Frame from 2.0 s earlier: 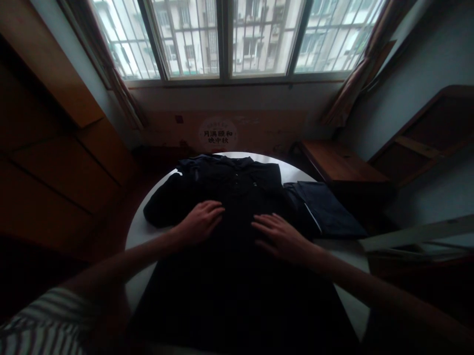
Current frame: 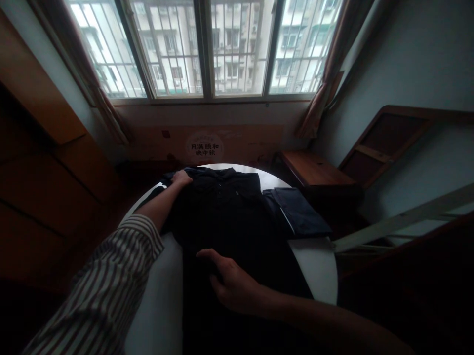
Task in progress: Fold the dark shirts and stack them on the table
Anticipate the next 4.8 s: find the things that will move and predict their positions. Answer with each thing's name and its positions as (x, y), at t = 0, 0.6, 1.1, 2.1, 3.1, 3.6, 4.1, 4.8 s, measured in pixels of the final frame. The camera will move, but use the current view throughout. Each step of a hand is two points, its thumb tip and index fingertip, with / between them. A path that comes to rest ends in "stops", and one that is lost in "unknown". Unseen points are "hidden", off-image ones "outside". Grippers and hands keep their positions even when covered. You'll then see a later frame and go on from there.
black shirt: (233, 242) (235, 244) (248, 246) (254, 257) (258, 259) (258, 261) (251, 274) (244, 218)
left hand: (191, 182)/(185, 177) (191, 175)/(186, 172) (226, 162)/(227, 153) (232, 185)/(225, 179) (215, 315)/(230, 302) (230, 319)/(241, 322) (202, 265)/(210, 262) (221, 180)/(221, 186)
right hand: (214, 282)/(197, 260) (231, 291)/(210, 290) (272, 302)/(257, 294) (299, 293)/(299, 274) outside/(309, 323) (331, 344)/(310, 332) (302, 249)/(295, 242) (259, 184)/(260, 181)

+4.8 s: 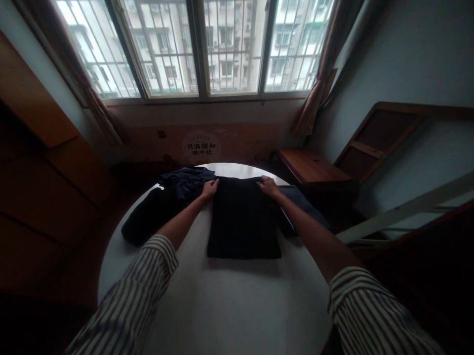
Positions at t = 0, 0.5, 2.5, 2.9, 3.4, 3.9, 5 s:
black shirt: (244, 217) (243, 230) (245, 224) (240, 221) (237, 226) (239, 223) (232, 234)
left hand: (220, 180)/(220, 185) (236, 192)/(238, 185) (221, 199)/(217, 196) (220, 212)/(212, 198) (228, 222)/(229, 210) (217, 214)/(217, 207) (215, 233)/(210, 217)
right hand: (258, 182)/(259, 179) (233, 212)/(236, 200) (260, 201)/(270, 187) (254, 209)/(265, 191) (240, 217)/(241, 205) unknown

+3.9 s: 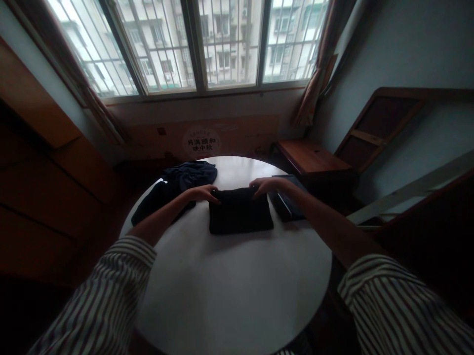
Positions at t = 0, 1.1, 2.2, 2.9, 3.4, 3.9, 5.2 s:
black shirt: (240, 211) (233, 221) (227, 227) (224, 242) (296, 189) (300, 197) (291, 195)
left hand: (218, 204)/(219, 197) (217, 221)/(212, 207) (216, 219)/(218, 213) (213, 235)/(213, 221) (293, 192)/(285, 189) (291, 201)/(286, 190) unknown

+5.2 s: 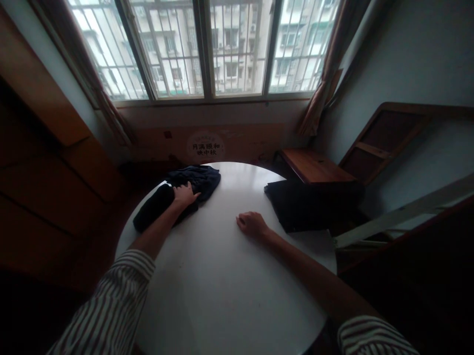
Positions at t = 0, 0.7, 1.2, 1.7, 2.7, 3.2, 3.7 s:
navy button-up shirt: hidden (231, 212) (224, 242) (223, 241) (219, 231) (216, 261) (221, 264)
right hand: (237, 219)/(240, 224) (247, 217)/(242, 211) (235, 240)/(230, 240) (243, 223)/(245, 222) (239, 226)/(241, 219) (242, 252)/(246, 252) (234, 225)/(235, 225)

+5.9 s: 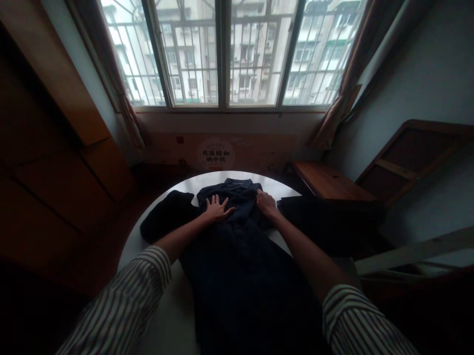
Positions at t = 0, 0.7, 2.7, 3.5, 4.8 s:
left hand: (234, 210)/(227, 202) outside/(221, 327) (237, 199)/(231, 193) (185, 179)/(183, 179) (141, 322)/(169, 312)

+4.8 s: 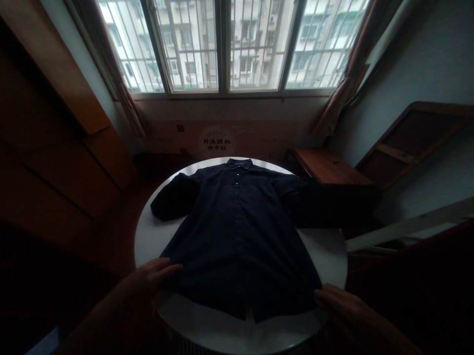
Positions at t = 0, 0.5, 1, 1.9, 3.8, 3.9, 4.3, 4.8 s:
left hand: (159, 279)/(181, 272) (233, 217)/(234, 212) (242, 216)/(241, 205) (242, 217)/(241, 206) (197, 182)/(187, 174) (194, 181)/(186, 175) (194, 166)/(193, 157) (217, 184)/(215, 177)

